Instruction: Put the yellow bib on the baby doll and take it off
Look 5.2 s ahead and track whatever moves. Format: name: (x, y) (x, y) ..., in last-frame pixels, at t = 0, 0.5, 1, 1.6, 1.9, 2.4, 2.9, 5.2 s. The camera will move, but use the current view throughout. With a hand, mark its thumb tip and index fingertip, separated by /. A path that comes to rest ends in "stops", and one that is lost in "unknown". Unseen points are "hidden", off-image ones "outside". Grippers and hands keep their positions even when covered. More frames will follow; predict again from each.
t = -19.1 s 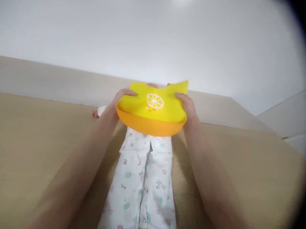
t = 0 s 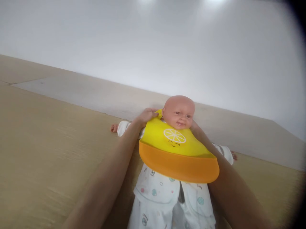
yellow bib with orange pocket: (177, 149) (172, 148) (165, 145) (162, 139) (163, 140) (167, 142) (165, 142) (164, 137)
baby doll in white pajamas: (175, 173) (170, 174) (165, 171) (163, 169) stops
left hand: (162, 116)/(164, 115) (162, 116)/(166, 111) (160, 115)/(163, 114) (153, 116)/(152, 116) (140, 122)/(142, 127) (138, 156)/(141, 139) (137, 165)/(141, 149) (112, 127)/(112, 130)

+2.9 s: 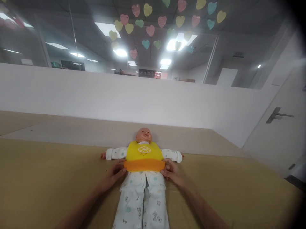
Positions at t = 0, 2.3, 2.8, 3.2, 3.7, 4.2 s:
left hand: (126, 169)/(129, 161) (106, 154)/(106, 157) (104, 155)/(105, 159) unknown
right hand: (161, 171)/(163, 164) (181, 156)/(182, 159) (184, 158)/(184, 159) (186, 159)/(185, 157) (185, 160)/(183, 159) (185, 161)/(184, 159)

